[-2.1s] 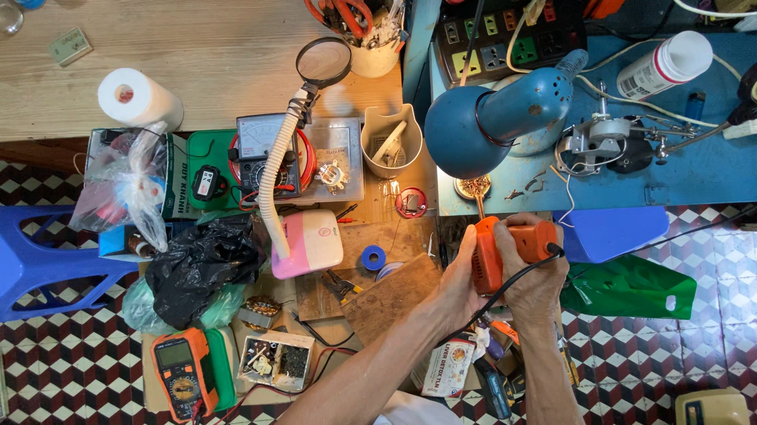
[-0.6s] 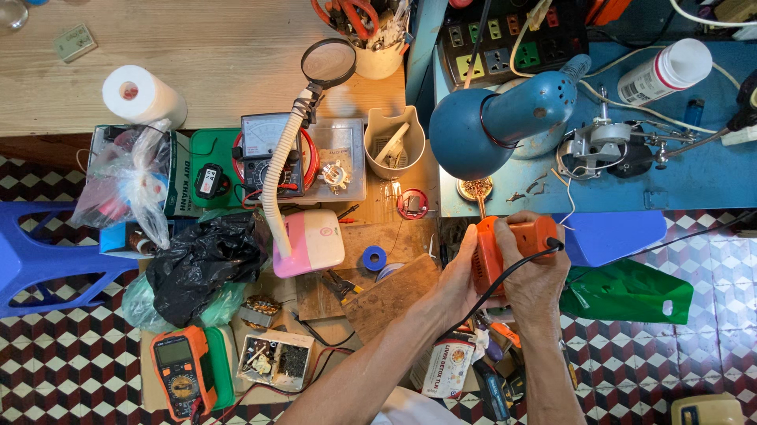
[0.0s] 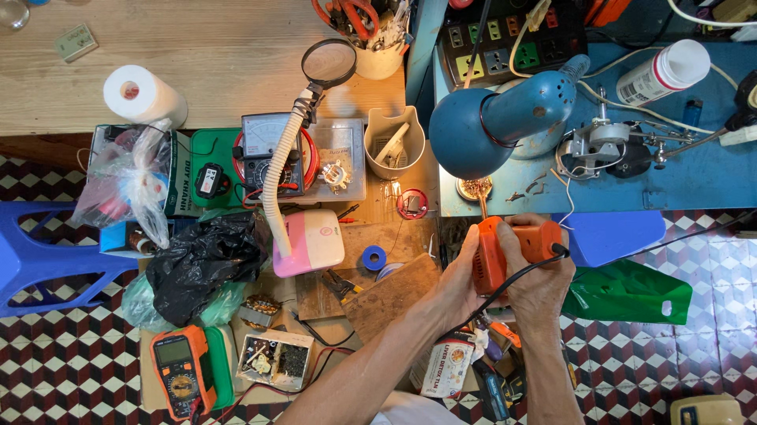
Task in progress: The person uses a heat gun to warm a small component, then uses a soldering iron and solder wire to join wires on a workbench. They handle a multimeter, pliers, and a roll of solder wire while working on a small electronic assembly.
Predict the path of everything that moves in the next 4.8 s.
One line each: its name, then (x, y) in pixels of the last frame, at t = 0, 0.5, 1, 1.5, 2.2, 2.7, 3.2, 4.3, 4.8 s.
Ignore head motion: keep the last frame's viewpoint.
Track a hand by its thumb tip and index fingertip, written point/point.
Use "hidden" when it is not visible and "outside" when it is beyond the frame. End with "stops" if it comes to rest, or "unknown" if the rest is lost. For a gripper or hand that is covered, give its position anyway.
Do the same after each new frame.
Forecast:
orange soldering gun: (503, 251) (501, 253) (500, 253) (506, 258) (500, 261) (498, 262) (490, 268) (545, 302) (508, 272)
left hand: (470, 231)/(505, 238) (469, 233)/(504, 240) (467, 233)/(499, 239) (474, 236)/(502, 248) (468, 248)/(496, 254) (463, 248)/(496, 252) (463, 238)/(495, 267) (520, 298)/(532, 284) (448, 300)/(439, 284)
right hand: (502, 231)/(512, 224) (500, 232)/(513, 224) (498, 230)/(511, 223) (518, 234)/(525, 227) (505, 246)/(518, 230) (480, 258)/(494, 235) (467, 272)/(479, 239) (486, 306)/(486, 291) (493, 292)/(496, 279)

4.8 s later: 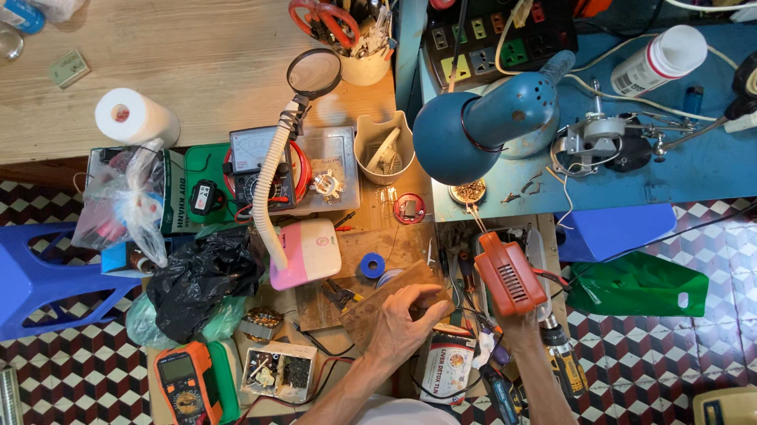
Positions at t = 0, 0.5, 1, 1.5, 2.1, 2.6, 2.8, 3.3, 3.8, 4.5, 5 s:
thin strand of solder wire: hidden (392, 234) (411, 216) (423, 217) (448, 203) (454, 205) (454, 205) (453, 206) (455, 205) (451, 202) (392, 233)
left hand: (445, 308)/(436, 292) (441, 312)/(435, 297) (410, 224)/(402, 216) (421, 226)/(424, 229) (438, 211)/(438, 210) (443, 210)/(440, 207) (444, 210)/(439, 207) (443, 209)/(439, 208) (445, 208)/(441, 208) (441, 205)/(438, 207) (373, 231)/(345, 208)
right hand: (495, 297)/(497, 283) (498, 298)/(498, 284) (500, 299)/(499, 285) (501, 294)/(496, 277) (507, 298)/(506, 290) (504, 281)/(504, 268) (490, 275)/(499, 261) (485, 279)/(500, 259) (487, 278)/(502, 262) (484, 281)/(502, 259) (502, 286)/(502, 271)

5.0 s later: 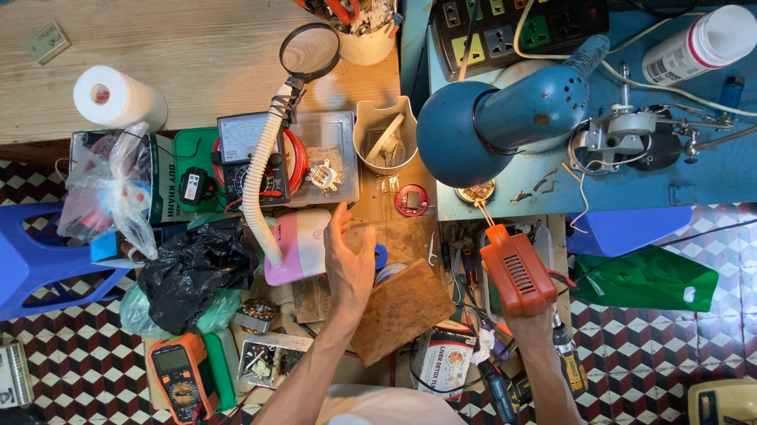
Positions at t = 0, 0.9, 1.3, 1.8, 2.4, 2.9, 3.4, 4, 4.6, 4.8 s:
orange soldering gun: (517, 272) (539, 259) (547, 254) (540, 256) (547, 263) (542, 257) (541, 255) (540, 256) (553, 270) (552, 267)
left hand: (371, 226)/(341, 201) (421, 287)/(404, 255) stops
right hand: (505, 282)/(507, 268) (489, 278)/(494, 267) (493, 261)/(502, 246) (488, 262)/(496, 257) (491, 275)/(497, 269) (490, 266)/(495, 269) (490, 265)/(496, 265) (492, 266)/(498, 263) (490, 277)/(495, 266) (498, 274)/(503, 269)

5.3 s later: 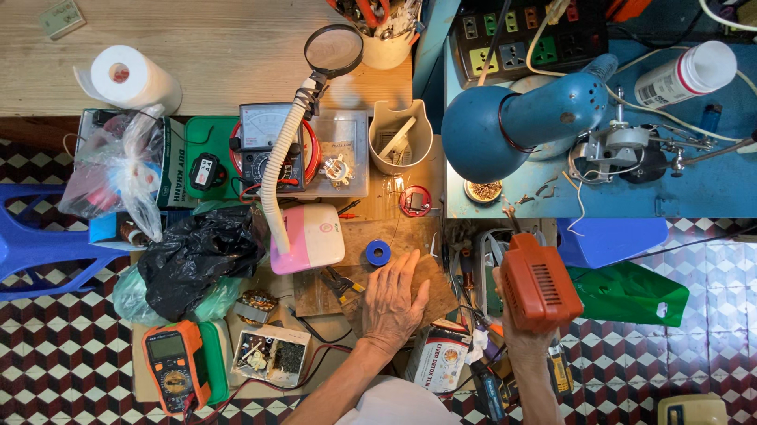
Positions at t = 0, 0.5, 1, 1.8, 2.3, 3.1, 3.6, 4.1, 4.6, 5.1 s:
orange soldering gun: (537, 281) (489, 294) (498, 304) (502, 289) (513, 284) (586, 261) (549, 272) (544, 273) (564, 269) (529, 280)
right hand: (508, 294)/(511, 274) (487, 285)/(505, 265) (484, 303)/(491, 279) (483, 290)/(486, 270) (486, 289)/(486, 273) (554, 262)/(542, 249) (560, 249)/(533, 239) (561, 245)/(543, 236) (517, 269)/(517, 260) (494, 288)/(498, 274)

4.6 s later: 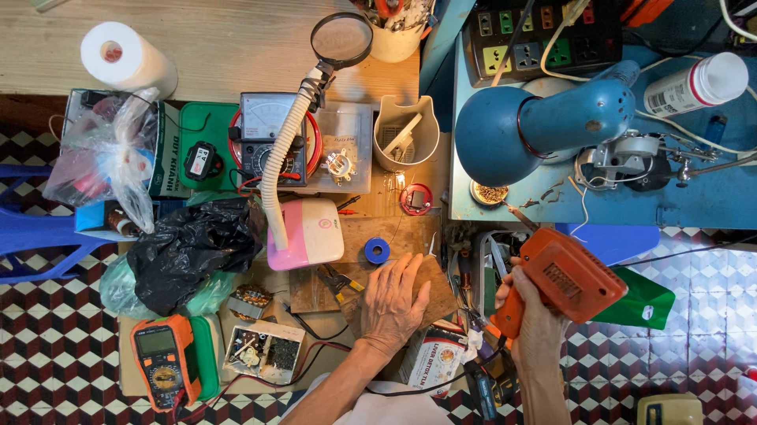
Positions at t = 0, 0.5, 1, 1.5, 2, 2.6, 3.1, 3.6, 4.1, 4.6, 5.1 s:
orange soldering gun: (565, 276) (526, 283) (529, 281) (524, 276) (524, 273) (528, 306) (523, 366) outside outside (555, 347) (599, 310)
left hand: (426, 284)/(416, 255) (424, 286)/(415, 257) (423, 286)/(415, 257) (423, 286)/(415, 257) (425, 285)/(415, 256) (423, 286)/(415, 256) (419, 338)/(398, 270) (382, 349)/(385, 281) (396, 345)/(394, 271) (355, 376)/(354, 369) (419, 371)/(415, 348)
right hand: (518, 274)/(518, 265) (491, 290)/(496, 277) (491, 288)/(495, 274) (496, 291)/(487, 279) (491, 289)/(489, 269) (500, 307)/(510, 294) (535, 358)/(566, 348) outside outside (535, 359)/(584, 348) (591, 327)/(624, 322)

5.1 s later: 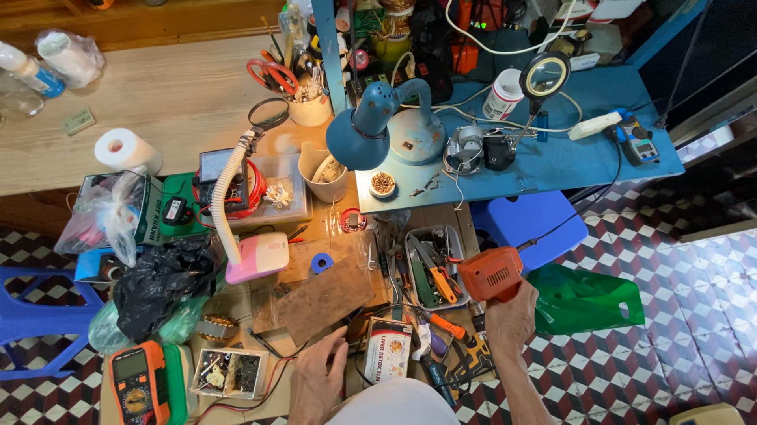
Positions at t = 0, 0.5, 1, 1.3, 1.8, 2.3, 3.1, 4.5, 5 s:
orange soldering gun: (492, 274) (476, 280) (483, 313) (484, 329) (467, 327) (432, 298) (448, 302) (448, 289) hidden
small round tin of flux: (382, 184) (382, 184) (378, 185) (379, 185) (368, 209) (399, 199) (414, 197) (384, 185) (384, 185)
left hand: (344, 347)/(341, 329) (373, 149)/(357, 130) (389, 198)/(368, 169) (392, 196)/(377, 176) (375, 223)/(364, 194) (408, 212)/(396, 186) (421, 211)/(411, 183) (342, 279)/(342, 281) (365, 164)/(333, 119)
right hand: (489, 290)/(513, 279) (457, 299)/(495, 286) (477, 328)/(504, 319) (476, 344)/(504, 335) (459, 343)/(489, 330) (438, 315)/(460, 294) (448, 321)/(472, 299) (454, 312)/(473, 289) (417, 251)/(435, 234)

